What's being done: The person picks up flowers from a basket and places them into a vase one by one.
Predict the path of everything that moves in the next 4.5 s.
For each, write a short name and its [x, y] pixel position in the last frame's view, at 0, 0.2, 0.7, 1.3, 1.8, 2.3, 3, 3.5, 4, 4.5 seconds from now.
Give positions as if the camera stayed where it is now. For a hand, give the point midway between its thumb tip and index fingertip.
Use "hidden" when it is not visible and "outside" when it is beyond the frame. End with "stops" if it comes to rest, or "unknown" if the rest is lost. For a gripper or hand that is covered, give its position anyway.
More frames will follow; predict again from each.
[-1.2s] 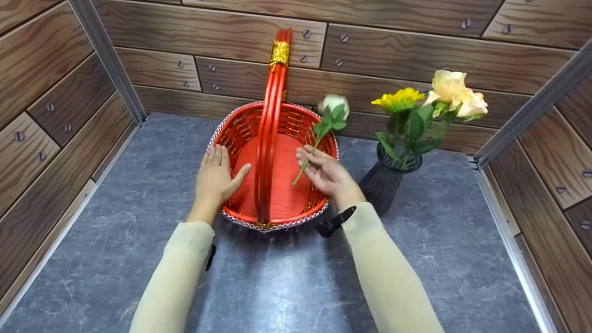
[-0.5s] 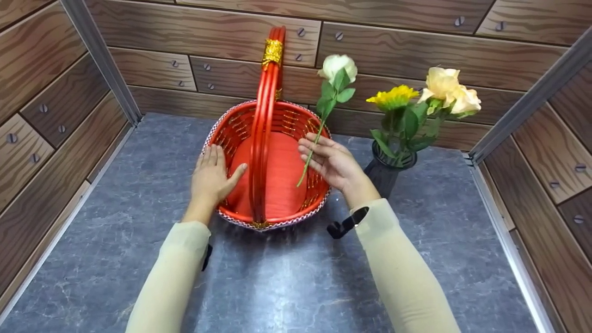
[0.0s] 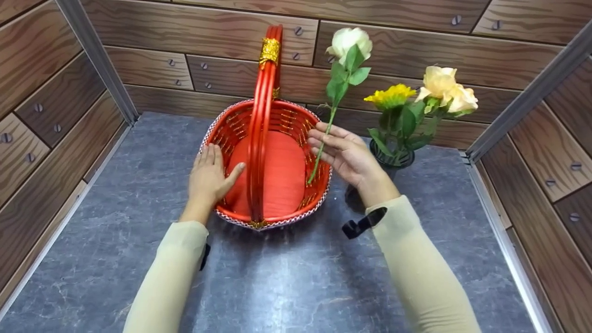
white rose with leafy green stem: [336, 101] [344, 98] [370, 91] [421, 80] [451, 72] [445, 73] [427, 83] [415, 96] [404, 105] [392, 114]
right hand: [327, 136] [334, 134] [357, 130] [400, 122] [421, 114] [416, 120] [409, 122] [402, 133] [397, 137] [407, 144]

